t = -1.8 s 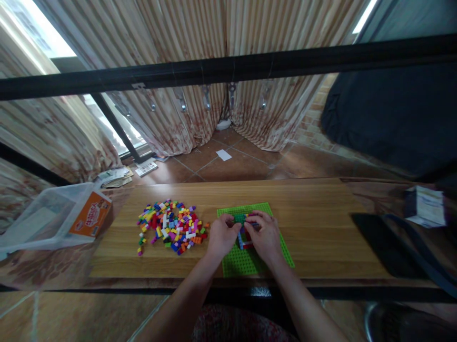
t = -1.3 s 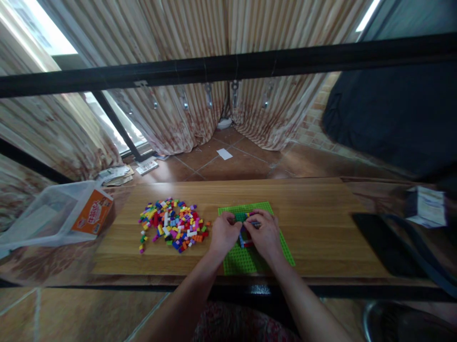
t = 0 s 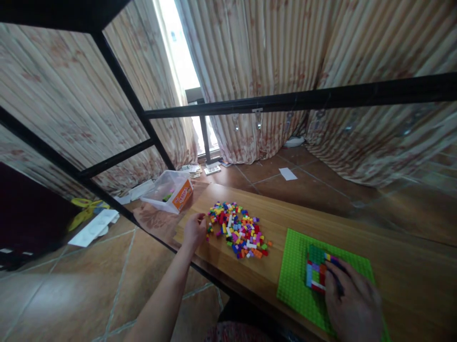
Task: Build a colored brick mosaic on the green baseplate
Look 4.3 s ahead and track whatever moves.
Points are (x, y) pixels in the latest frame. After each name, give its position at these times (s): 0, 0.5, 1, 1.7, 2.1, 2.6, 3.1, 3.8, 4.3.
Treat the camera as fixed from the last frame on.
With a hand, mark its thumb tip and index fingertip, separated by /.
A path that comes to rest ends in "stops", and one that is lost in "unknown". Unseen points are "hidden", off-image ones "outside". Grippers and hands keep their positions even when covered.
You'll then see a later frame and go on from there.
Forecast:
dark green brick: hidden hidden (278, 287) (283, 298) (265, 279) (256, 269) (290, 279) (328, 262) (323, 261)
lime green brick: hidden hidden (282, 288) (288, 299) (271, 273) (268, 265) (264, 258) stops
left hand: (204, 220)/(206, 216) (209, 215)/(211, 215) (284, 297)/(277, 292) (289, 304)/(286, 304) (266, 282)/(263, 283) (259, 271)/(257, 269) (261, 268)/(260, 270) (267, 251)/(270, 252) (307, 272)/(311, 257)
right hand: (327, 276)/(324, 266) (329, 276)/(326, 266) (283, 293)/(278, 286) (288, 305)/(283, 293) (274, 276)/(269, 269) (262, 267)/(258, 263) (289, 284)/(284, 277) (335, 269)/(326, 267) (328, 261)/(321, 261)

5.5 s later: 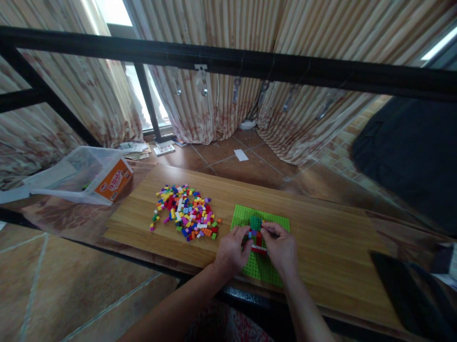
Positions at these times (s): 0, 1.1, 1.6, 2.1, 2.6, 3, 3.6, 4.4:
orange brick: (208, 233) (208, 233) (208, 233) (208, 233) (207, 233) (233, 232) (265, 221) (264, 220)
left hand: (250, 242)/(251, 230) (244, 239)/(250, 237) (242, 238)/(249, 238) (140, 211)/(142, 203) (145, 202)/(150, 199) stops
right hand: (263, 228)/(261, 226) (241, 199)/(240, 199) (240, 200)/(240, 200) (227, 211)/(222, 211) (206, 237)/(206, 233) (234, 234)/(229, 231) (267, 223)/(261, 219) (262, 225)/(258, 222)

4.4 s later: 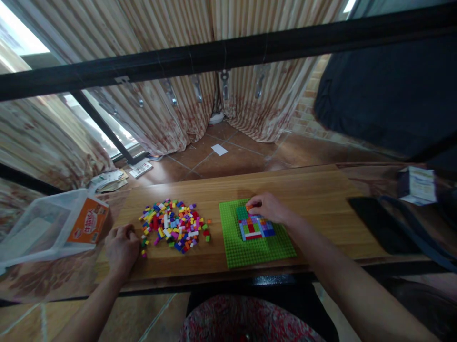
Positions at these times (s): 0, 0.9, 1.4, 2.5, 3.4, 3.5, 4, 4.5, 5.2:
small orange brick: hidden hidden hidden hidden hidden hidden (191, 236) (240, 234) (247, 215)
right hand: (250, 213)/(246, 211) (253, 214)/(249, 208) (214, 237)/(209, 237) (189, 244)/(186, 245) (198, 239)/(197, 239) (198, 239)/(198, 238) (195, 236)/(193, 238) (243, 233)/(245, 229) (251, 212)/(250, 212)

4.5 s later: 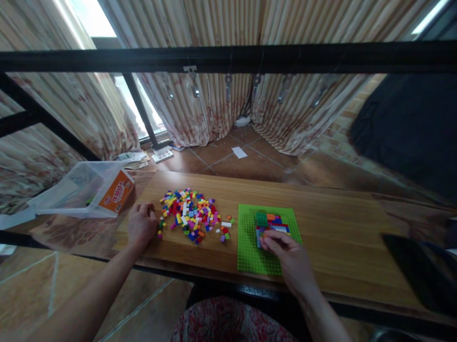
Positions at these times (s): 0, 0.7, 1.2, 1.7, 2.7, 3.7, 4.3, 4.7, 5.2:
small orange brick: (263, 237) (269, 221) stops
small orange brick: hidden hidden hidden hidden hidden hidden (221, 230) (243, 231) (271, 223)
right hand: (264, 238)/(264, 235) (272, 219)/(269, 219) (269, 221)/(270, 217) (269, 218)/(270, 216) (283, 216)/(279, 214) (227, 230)/(223, 230) (222, 231)/(219, 233) (246, 231)/(243, 231) (274, 223)/(273, 222)

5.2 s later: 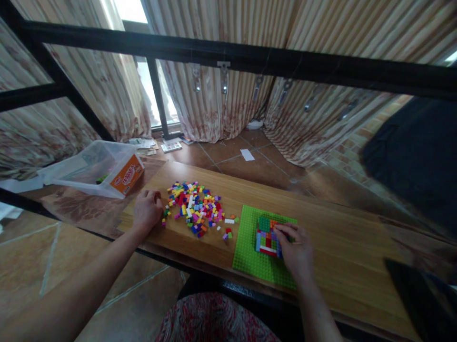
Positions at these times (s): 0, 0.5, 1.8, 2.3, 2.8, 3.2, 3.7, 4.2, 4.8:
small orange brick: (233, 217) (233, 217) (233, 217) (233, 217) (233, 216) (235, 220) (283, 233) (278, 227) (277, 228)
right hand: (277, 229)/(276, 228) (275, 228)/(276, 225) (276, 224)/(277, 222) (238, 216)/(235, 218) (232, 214)/(232, 218) (238, 216)/(234, 219) (287, 236)/(281, 233) (282, 229)/(277, 226) (280, 228)/(278, 223)

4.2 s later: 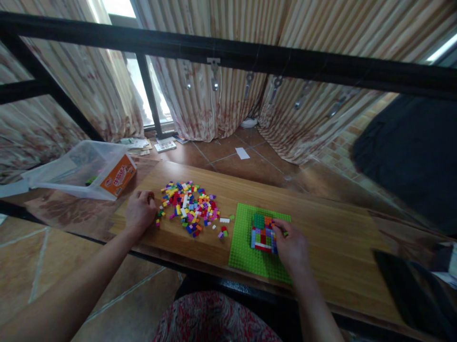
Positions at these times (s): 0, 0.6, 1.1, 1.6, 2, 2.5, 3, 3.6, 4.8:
small red-orange brick: (224, 229) (224, 229) (224, 229) (224, 229) (224, 229) hidden hidden (221, 226) (235, 231)
right hand: (276, 226)/(271, 223) (274, 225)/(272, 220) (271, 219)/(271, 220) (276, 218)/(274, 220) (243, 226)/(239, 226) (200, 229)/(198, 231) (218, 229)/(212, 224) (223, 227)/(216, 224) (237, 231)/(234, 233)

